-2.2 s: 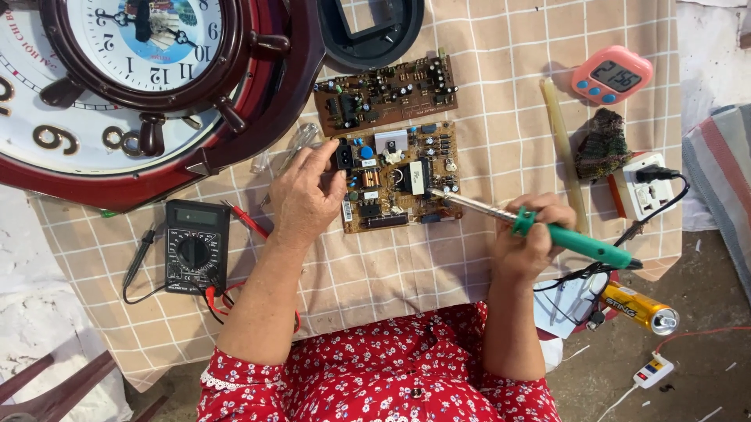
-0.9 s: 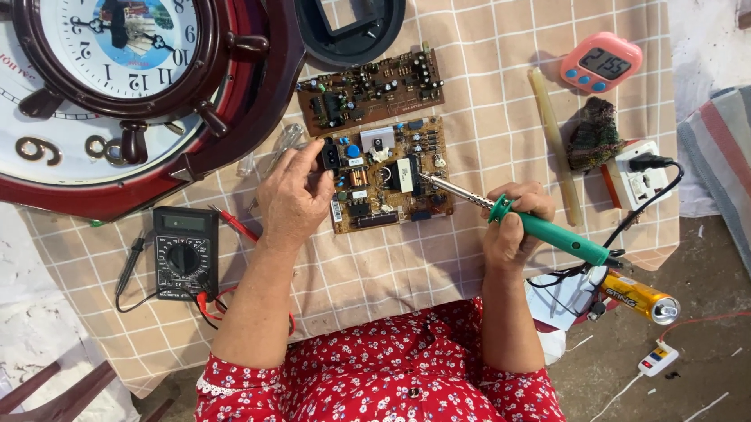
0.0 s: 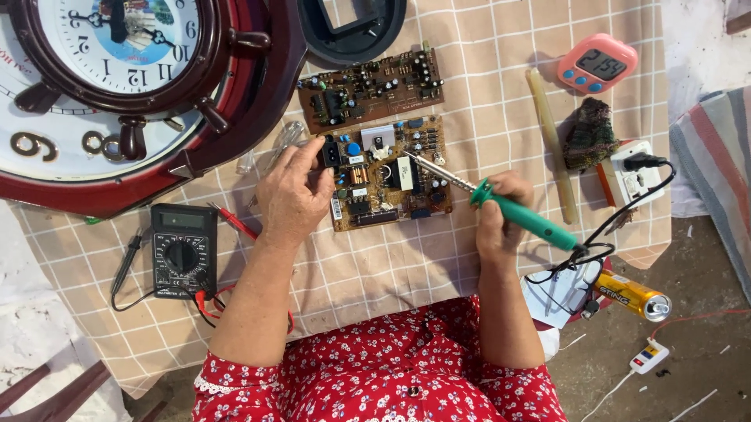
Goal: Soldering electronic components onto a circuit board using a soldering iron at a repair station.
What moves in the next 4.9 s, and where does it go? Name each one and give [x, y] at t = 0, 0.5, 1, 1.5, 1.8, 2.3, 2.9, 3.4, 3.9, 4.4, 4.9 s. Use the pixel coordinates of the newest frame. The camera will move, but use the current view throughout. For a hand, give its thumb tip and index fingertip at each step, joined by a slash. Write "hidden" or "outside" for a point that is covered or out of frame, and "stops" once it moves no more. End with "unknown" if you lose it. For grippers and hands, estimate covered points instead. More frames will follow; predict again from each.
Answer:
green-handled soldering iron: [495, 200] [522, 218] [515, 223] [515, 222] [514, 219] [516, 214] [518, 221] [513, 217] [508, 224] [524, 229] [521, 231]
right hand: [491, 198]/[500, 193] [531, 215]/[531, 212] [517, 224]/[520, 222] [518, 221]/[519, 220] [519, 218]/[520, 216] [523, 210]/[524, 209] [526, 216]/[523, 219] [518, 214]/[517, 213] [511, 220]/[510, 221] [526, 224]/[527, 228] [526, 229]/[526, 230]

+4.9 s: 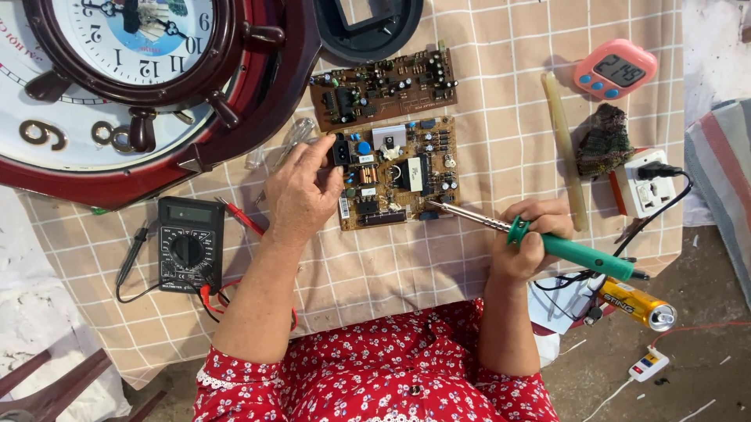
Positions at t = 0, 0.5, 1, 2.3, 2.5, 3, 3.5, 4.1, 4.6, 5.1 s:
green-handled soldering iron: [533, 237] [553, 248] [551, 238] [554, 238] [554, 237] [556, 234] [560, 228] [557, 227] [556, 226] [565, 232]
right hand: [539, 234]/[538, 236] [565, 243]/[563, 247] [563, 233]/[559, 235] [563, 233]/[557, 235] [565, 234]/[557, 234] [565, 230]/[558, 228] [574, 223]/[565, 223] [573, 221]/[566, 223] [568, 220]/[561, 218] [577, 226]/[569, 223]

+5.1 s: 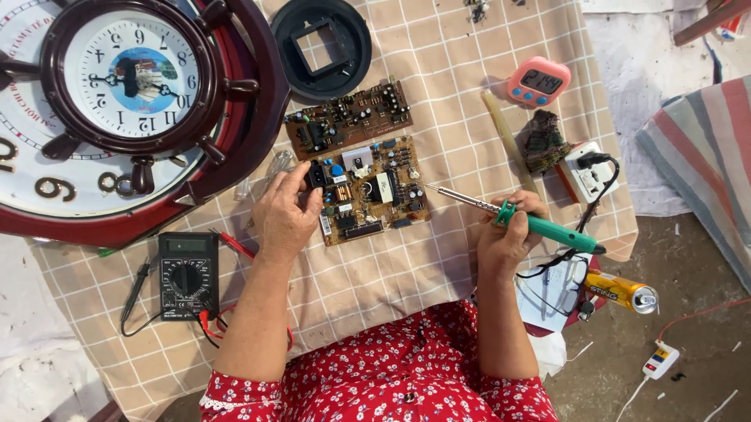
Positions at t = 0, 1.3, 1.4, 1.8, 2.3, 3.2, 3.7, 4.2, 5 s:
green-handled soldering iron: [518, 219] [501, 213] [504, 219] [498, 219] [509, 211] [507, 193] [510, 184] [513, 166] [505, 174]
right hand: [526, 212]/[521, 211] [504, 205]/[501, 201] [505, 208]/[505, 206] [507, 212]/[504, 205] [521, 205]/[516, 204] [517, 182]/[517, 184] [522, 172]/[520, 175] [523, 157]/[519, 165] [513, 163]/[508, 168]

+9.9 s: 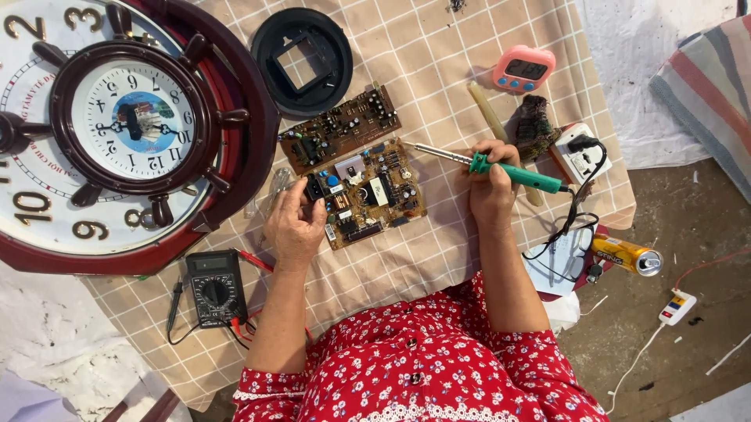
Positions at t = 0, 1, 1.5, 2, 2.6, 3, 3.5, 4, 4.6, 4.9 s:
green-handled soldering iron: [487, 166] [493, 166] [475, 117] stops
clear and yellow tester screwdriver: [272, 191] [272, 191] [272, 191] [272, 191] [272, 191] [272, 191] [272, 191] [272, 191] [279, 197] [290, 196]
left hand: [320, 203]/[308, 185] [315, 203]/[302, 184] [314, 210]/[299, 188] [315, 210]/[301, 189] [369, 335]/[455, 342] [394, 350]/[417, 332] [375, 367]/[370, 356] [298, 330]/[293, 323] [270, 236]/[263, 229] [279, 224]/[270, 211]
right hand: [499, 165]/[494, 162] [499, 167]/[496, 162] [469, 140]/[461, 135] [458, 193]/[448, 168] outside outside outside [319, 390]/[305, 388] [393, 247]/[376, 243] [423, 224]/[411, 213]

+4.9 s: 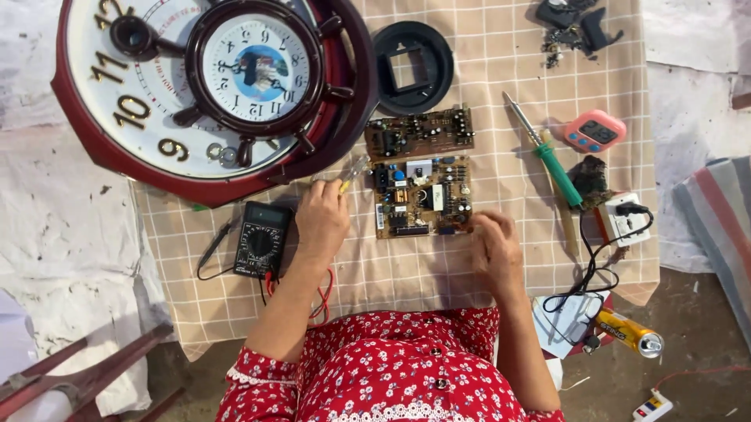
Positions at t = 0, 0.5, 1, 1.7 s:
clear and yellow tester screwdriver: [350, 178] [442, 227] [477, 239] [428, 210]
tan circuit board with white transformer and blue capacitors: [422, 197] [422, 197] [426, 200] [415, 223]
left hand: [344, 196]/[340, 182] [423, 241]/[423, 223] [389, 194]/[381, 169] [353, 208]/[354, 192]
right hand: [477, 234]/[471, 220] [455, 223]/[443, 223] [466, 221]/[468, 204] [424, 214]/[413, 201]

